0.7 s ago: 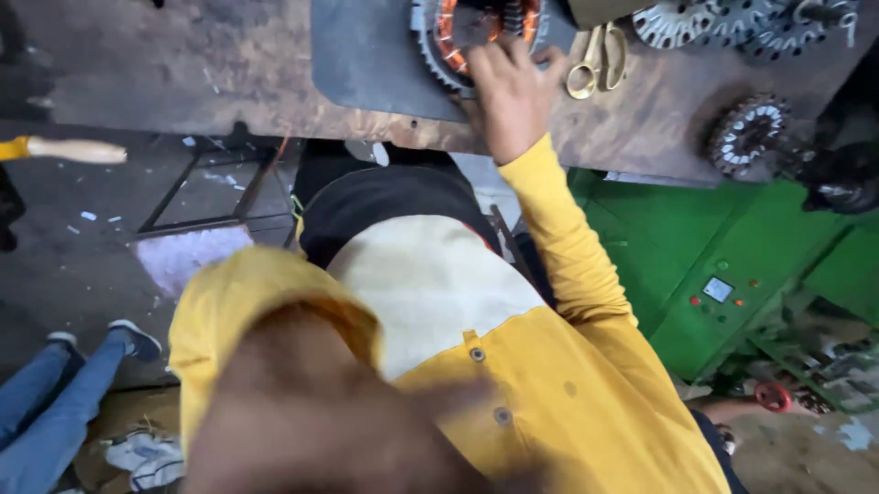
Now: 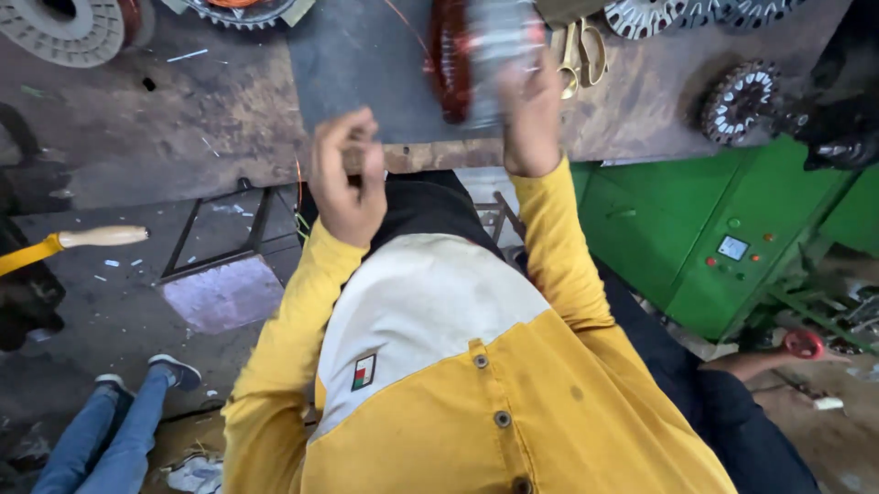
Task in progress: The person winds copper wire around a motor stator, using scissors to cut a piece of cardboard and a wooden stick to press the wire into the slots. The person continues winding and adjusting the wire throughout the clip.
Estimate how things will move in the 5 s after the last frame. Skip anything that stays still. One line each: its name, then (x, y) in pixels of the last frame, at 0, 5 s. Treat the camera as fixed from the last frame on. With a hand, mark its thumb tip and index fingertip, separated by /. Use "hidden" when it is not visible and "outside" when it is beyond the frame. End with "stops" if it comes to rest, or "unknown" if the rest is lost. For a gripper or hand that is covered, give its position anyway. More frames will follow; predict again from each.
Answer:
small motor stator with copper windings: (483, 52) (424, 82)
left hand: (386, 124)/(369, 84) (412, 92)/(350, 39)

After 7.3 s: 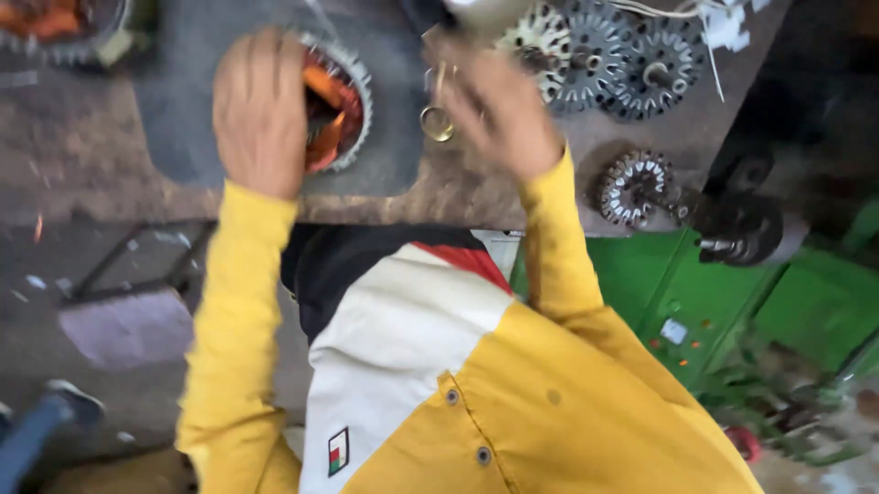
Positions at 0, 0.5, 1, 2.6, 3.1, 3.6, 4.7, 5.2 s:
small motor stator with copper windings: (313, 103) (292, 118) (292, 118) (292, 118) (292, 118) (292, 118) (292, 130) (283, 120)
thin wooden stick: hidden hidden hidden hidden (610, 281) (517, 153) (325, 237) (314, 193)
workbench drawer: hidden hidden (573, 263) (554, 297) (577, 252) hidden hidden hidden
left hand: (297, 84)/(289, 39) (358, 228)/(368, 196) (470, 290)/(474, 265) (502, 277)/(504, 259) (559, 287)/(564, 259) (528, 234)/(534, 234) (274, 89)/(300, 74) (283, 82)/(321, 68)
right hand: (443, 87)/(441, 50) (617, 232)/(622, 222) (632, 227)/(608, 208) unknown

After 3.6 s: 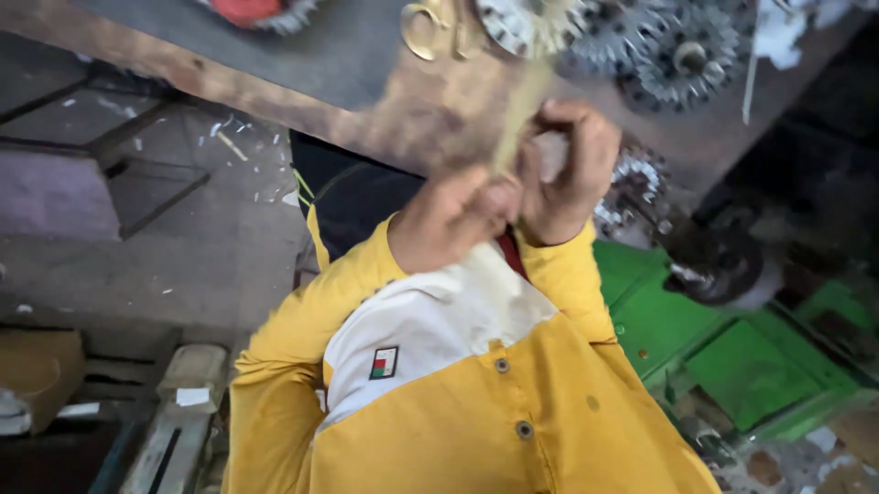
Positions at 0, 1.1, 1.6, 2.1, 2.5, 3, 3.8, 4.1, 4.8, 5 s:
small motor stator with copper windings: (258, 8) (262, 2) outside outside outside outside outside outside outside outside
thin wooden stick: (522, 110) (269, 138) (268, 80) (291, 26) (281, 21) outside outside outside outside outside
left hand: (506, 208)/(512, 211) outside outside outside outside outside outside outside outside outside
right hand: (546, 140)/(569, 103) (280, 104)/(299, 95) (272, 65)/(308, 66) (301, 61)/(299, 45) (270, 69)/(291, 44) outside outside outside outside outside

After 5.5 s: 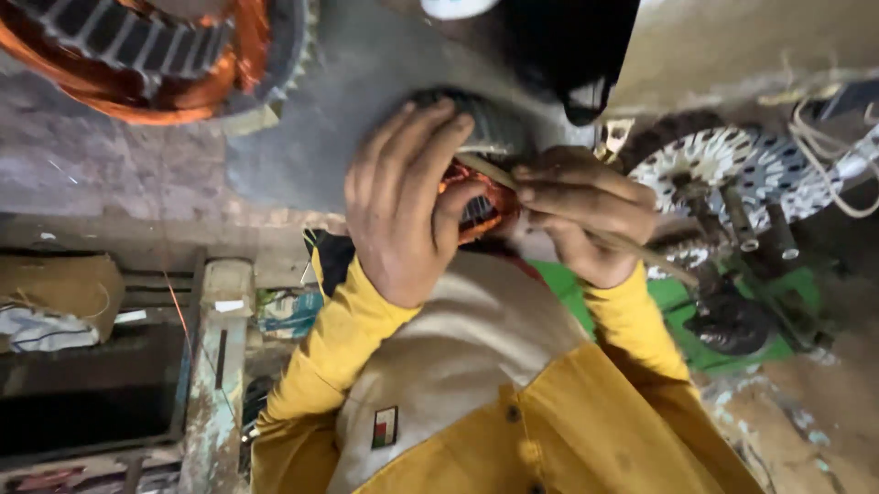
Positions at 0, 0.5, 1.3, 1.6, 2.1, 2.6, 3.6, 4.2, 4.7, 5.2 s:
small motor stator with copper windings: (474, 172) (471, 176) (464, 206) (478, 188) (474, 178) (469, 181) (468, 197) (453, 193) (449, 168) (464, 173)
thin wooden stick: (577, 220) (585, 212) (631, 240) (621, 255) (568, 261) (615, 231) (593, 186) (629, 210) (595, 213) (560, 221)
left hand: (476, 181)/(456, 120) (466, 183)/(470, 158) (460, 192)/(443, 138) (459, 181)/(441, 147) (448, 185)/(447, 155) (448, 201)/(474, 159) (439, 191)/(459, 161) (423, 173)/(438, 115) (439, 199)/(432, 141) (437, 196)/(442, 151)
right hand: (545, 212)/(535, 193) (533, 206)/(523, 191) (612, 228)/(605, 198) (573, 228)/(581, 203) (537, 248)/(536, 222) (566, 201)/(549, 195) (575, 195)/(560, 177) (596, 202)/(599, 171) (538, 202)/(543, 171) (521, 207)/(517, 187)

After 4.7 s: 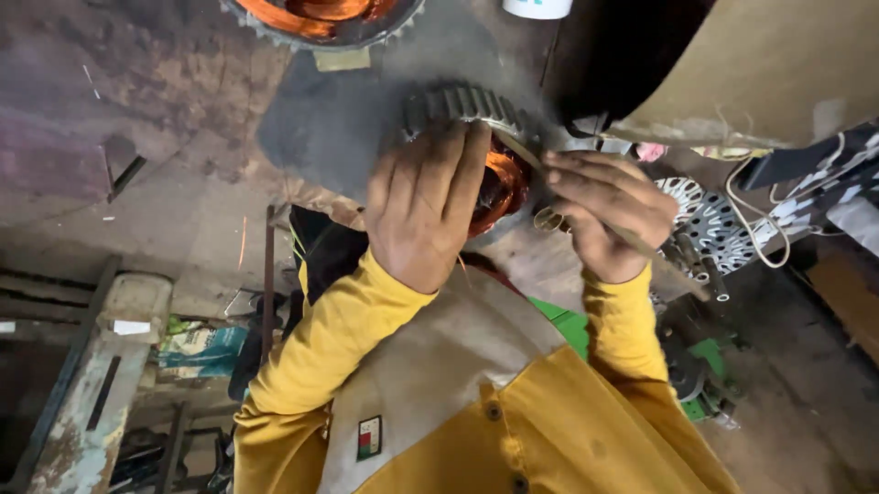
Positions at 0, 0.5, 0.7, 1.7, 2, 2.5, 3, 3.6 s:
small motor stator with copper windings: (481, 158) (489, 168) (479, 172) (484, 177) (481, 178) (445, 175) (465, 192) (459, 199)
thin wooden stick: (599, 214) (568, 220) (590, 170) (663, 111) (577, 216) (596, 189) (592, 221) (548, 219)
left hand: (464, 187)/(473, 130) (458, 187)/(476, 143) (454, 182)/(470, 133) (455, 186)/(474, 147) (449, 187)/(464, 157) (418, 175)/(396, 134) (450, 202)/(471, 151) (442, 200)/(462, 168)
right hand: (552, 199)/(556, 176) (537, 202)/(532, 188) (563, 185)/(556, 169) (586, 144)/(575, 145) (540, 211)/(531, 196) (590, 196)/(576, 174) (577, 217)/(567, 203) (510, 221)/(503, 202)

